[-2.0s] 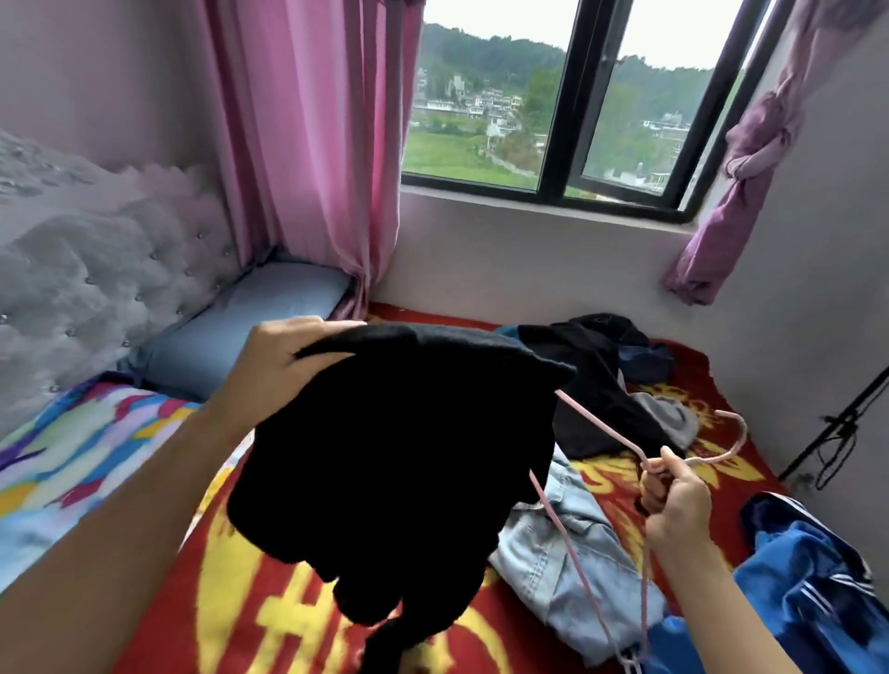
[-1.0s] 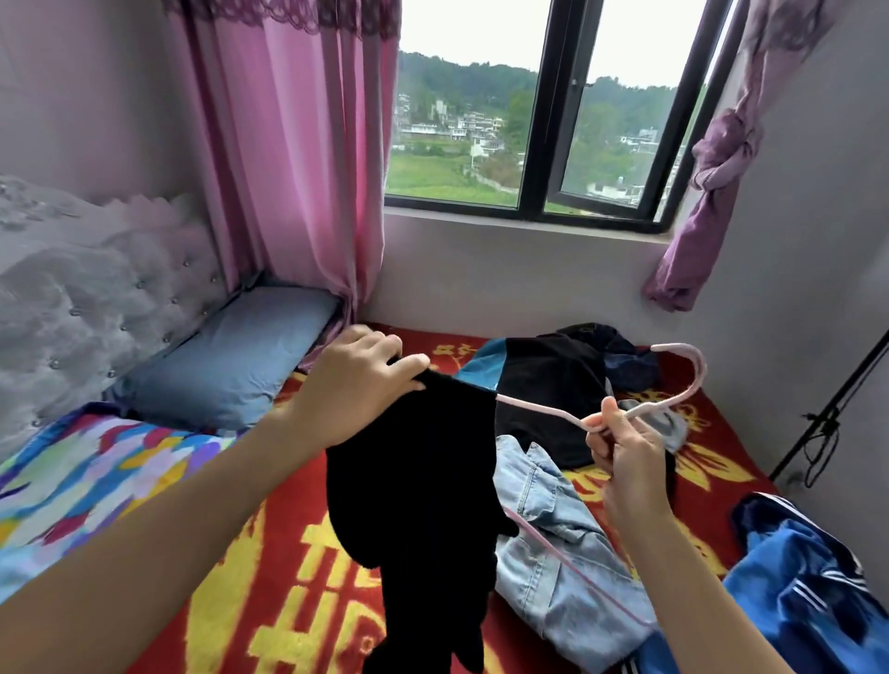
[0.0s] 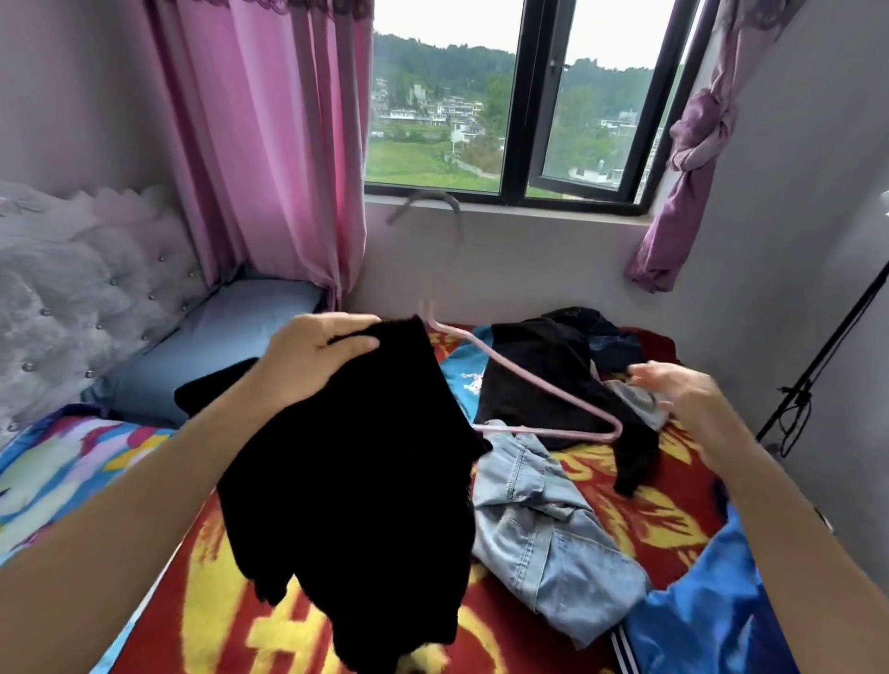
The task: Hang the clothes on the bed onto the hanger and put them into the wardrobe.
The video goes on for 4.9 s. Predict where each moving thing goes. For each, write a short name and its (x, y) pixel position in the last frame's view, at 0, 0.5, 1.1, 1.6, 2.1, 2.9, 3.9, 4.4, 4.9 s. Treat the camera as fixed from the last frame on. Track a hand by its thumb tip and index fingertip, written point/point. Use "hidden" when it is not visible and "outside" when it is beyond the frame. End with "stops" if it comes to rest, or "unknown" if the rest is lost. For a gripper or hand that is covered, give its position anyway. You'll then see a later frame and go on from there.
black long-sleeved top: (364, 486) (375, 447) (347, 491) (405, 515) (378, 480) (424, 449) (437, 512) outside hidden
pink hanger: (433, 347) (426, 270) (267, 298) (380, 330) (448, 325) (455, 266) (397, 352) hidden hidden
left hand: (385, 336)/(384, 314) (366, 279)/(389, 259) (194, 312)/(208, 302) (312, 348)/(332, 328) (225, 328)/(244, 330) (266, 365)/(219, 290) (208, 468)/(209, 468) unknown
right hand: (652, 372)/(622, 376) (472, 418)/(448, 385) (571, 444)/(559, 435) (439, 321)/(431, 336) (473, 352)/(502, 366) (485, 273)/(493, 296) (430, 358)/(438, 374) outside unknown

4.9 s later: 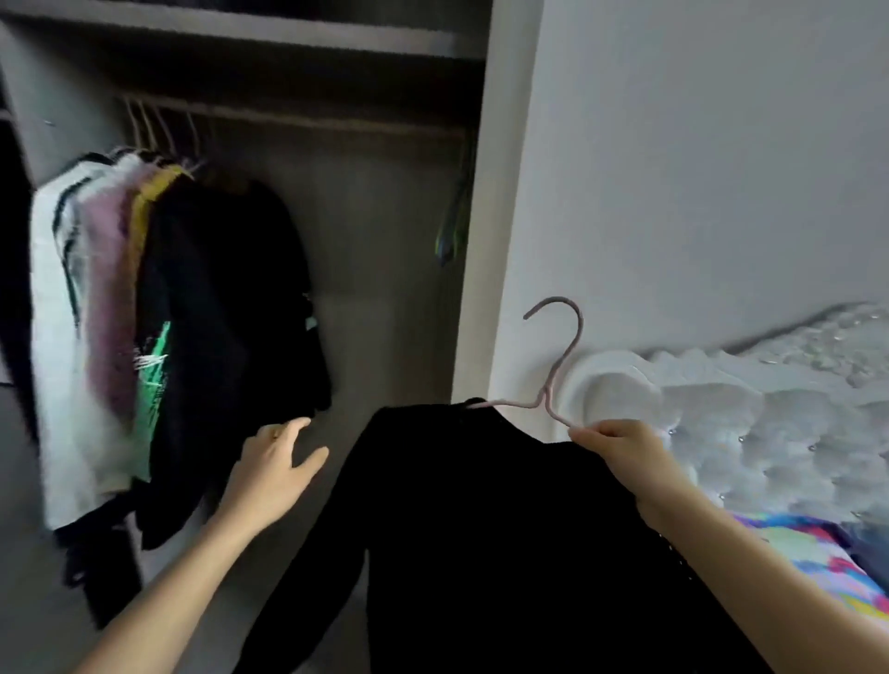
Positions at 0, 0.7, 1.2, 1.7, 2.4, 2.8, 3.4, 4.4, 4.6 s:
black long-sleeved top: (507, 563) (310, 363) (227, 265) (203, 245) (223, 247) (223, 247) (223, 247) hidden hidden
pink hanger: (542, 406) (314, 264) (258, 167) (224, 151) (231, 163) (231, 163) (231, 163) hidden hidden
green hanger: hidden (448, 206) (448, 206) (448, 206) (448, 206) (448, 206) (440, 177) (473, 439) outside
left hand: (323, 443)/(307, 411) (151, 313)/(126, 285) (135, 210)/(107, 179) (127, 186)/(136, 162) (222, 183)/(232, 192) (327, 216)/(337, 226) (324, 234)/(336, 243) (435, 422)/(453, 365) (509, 585)/(556, 517)
right hand: (563, 431)/(573, 453) (303, 295)/(300, 288) (256, 178)/(254, 182) (231, 165)/(225, 172) (331, 173)/(346, 177) (455, 213)/(463, 208) (446, 187)/(456, 182) (549, 495)/(583, 508) outside

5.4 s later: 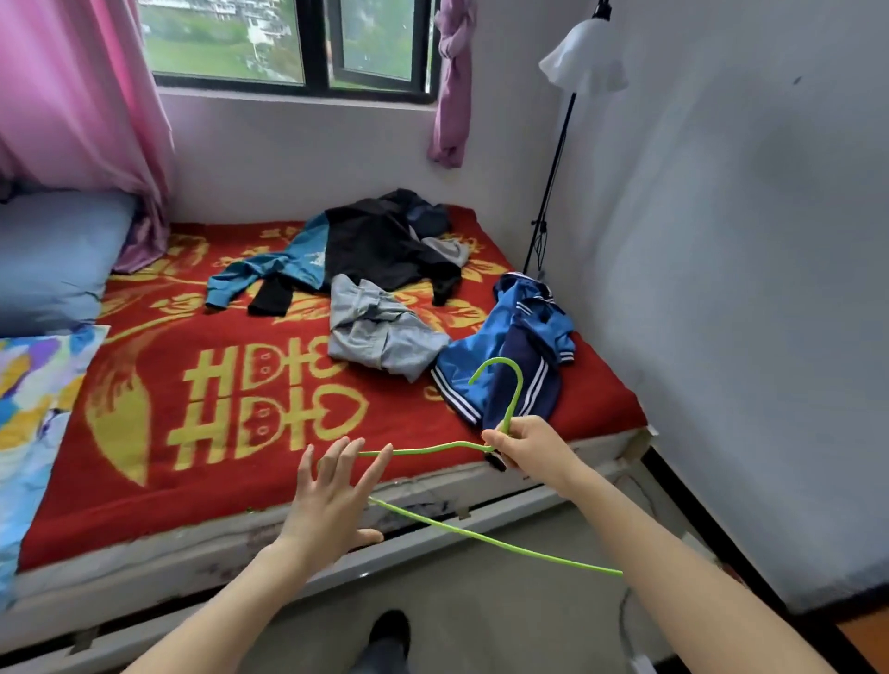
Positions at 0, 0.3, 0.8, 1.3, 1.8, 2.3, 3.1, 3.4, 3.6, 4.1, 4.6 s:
green hanger: (479, 486) (536, 395) (586, 355) (592, 322) (569, 308) (549, 320) (489, 257) (461, 265) (451, 277) (414, 186) (378, 195)
blue and navy jacket: (507, 354) (507, 354) (507, 354) (507, 354) (507, 354) (518, 339) (507, 259) (450, 274) (423, 289) (381, 235) (394, 264)
left hand: (370, 570)/(381, 444) (386, 428)/(378, 392) (434, 333)/(424, 320) (471, 304)/(461, 298) (478, 307)/(468, 306) (464, 313)/(455, 313) (479, 274)/(476, 265) (388, 263)/(398, 256) (366, 246)/(380, 238) (276, 186)/(298, 181) (367, 260)/(335, 259)
right hand: (482, 431)/(499, 455) (538, 363)/(546, 376) (586, 321)/(578, 322) (585, 298)/(578, 306) (536, 310)/(554, 311) (531, 324)/(532, 321) (468, 252)/(468, 253) (452, 258)/(451, 267) (421, 291)/(427, 285) (399, 195)/(402, 193) (365, 207)/(371, 205)

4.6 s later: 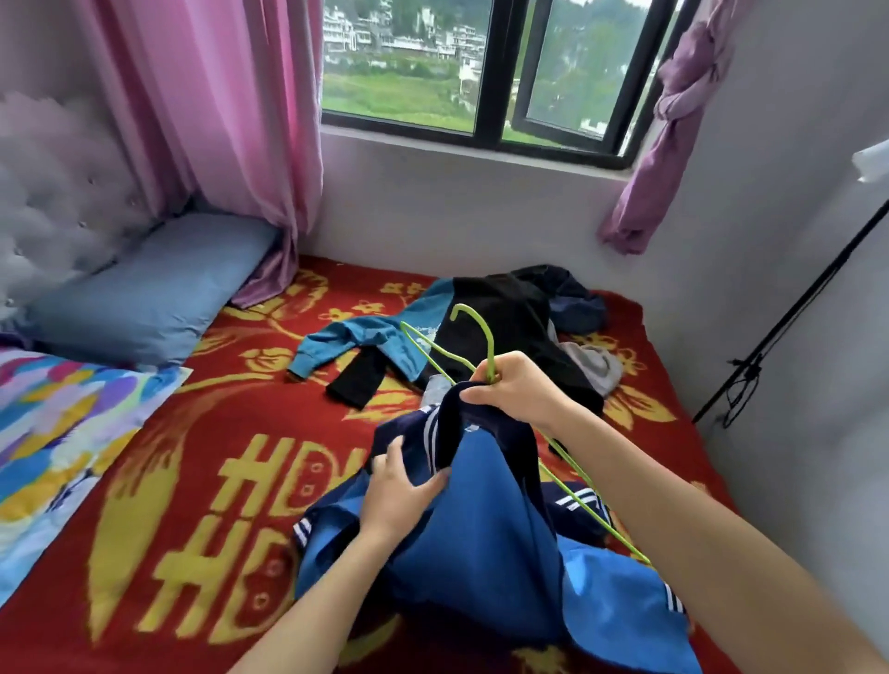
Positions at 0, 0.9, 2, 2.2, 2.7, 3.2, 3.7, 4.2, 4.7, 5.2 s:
green hanger: (489, 389) (558, 446) (550, 474) (574, 479) (589, 354) (546, 320) (485, 360) (505, 255) (492, 178) (387, 223)
blue and navy jacket: (479, 535) (449, 581) (434, 500) (442, 495) (458, 483) (416, 465) (473, 491) (467, 441) (451, 406) (414, 447)
left hand: (445, 465)/(401, 435) (375, 419)/(374, 426) (458, 337)/(451, 275) (464, 345)/(471, 338) (429, 271)/(449, 264) (362, 250)/(391, 254) (359, 330)/(368, 315) (319, 240)/(314, 226) (292, 194)/(323, 171) (139, 246)/(153, 236)
right hand: (462, 395)/(472, 398) (543, 387)/(529, 375) (541, 390)/(521, 412) (562, 388)/(544, 409) (558, 446)/(550, 438) (532, 456)/(521, 435) (633, 327)/(644, 336) (616, 282)/(612, 299) (638, 140)/(706, 200) (524, 230)/(539, 253)

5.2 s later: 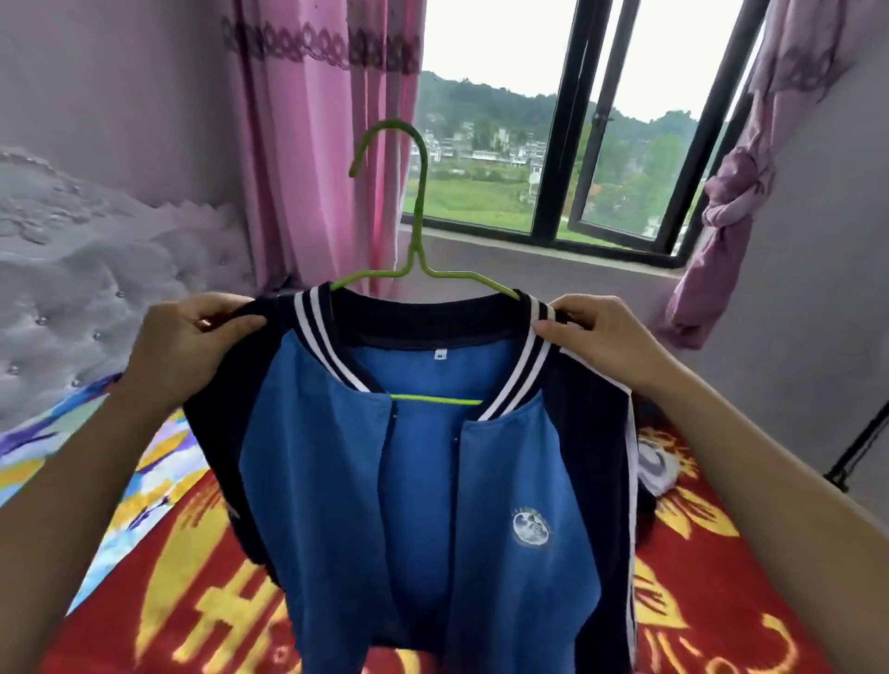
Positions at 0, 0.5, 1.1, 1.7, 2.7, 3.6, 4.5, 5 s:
green hanger: (420, 313) outside hidden hidden hidden hidden hidden hidden
blue and navy jacket: (431, 493) outside hidden hidden hidden hidden hidden hidden
left hand: (259, 318)/(270, 313) outside unknown
right hand: (528, 321)/(541, 340) (161, 447)/(200, 450) unknown

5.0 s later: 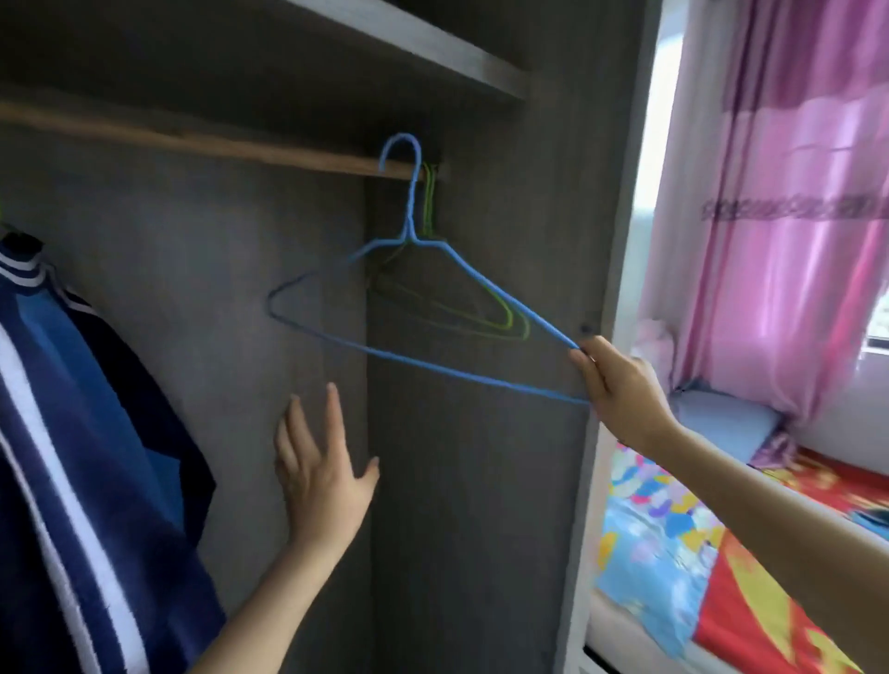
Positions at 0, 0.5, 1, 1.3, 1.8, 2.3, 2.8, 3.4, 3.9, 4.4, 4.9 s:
blue hanger: (424, 306) (671, 530) outside outside outside outside outside outside outside outside outside
left hand: (374, 473)/(331, 389) (581, 542)/(538, 475) outside outside outside outside outside outside outside outside outside
right hand: (565, 350)/(581, 365) outside unknown

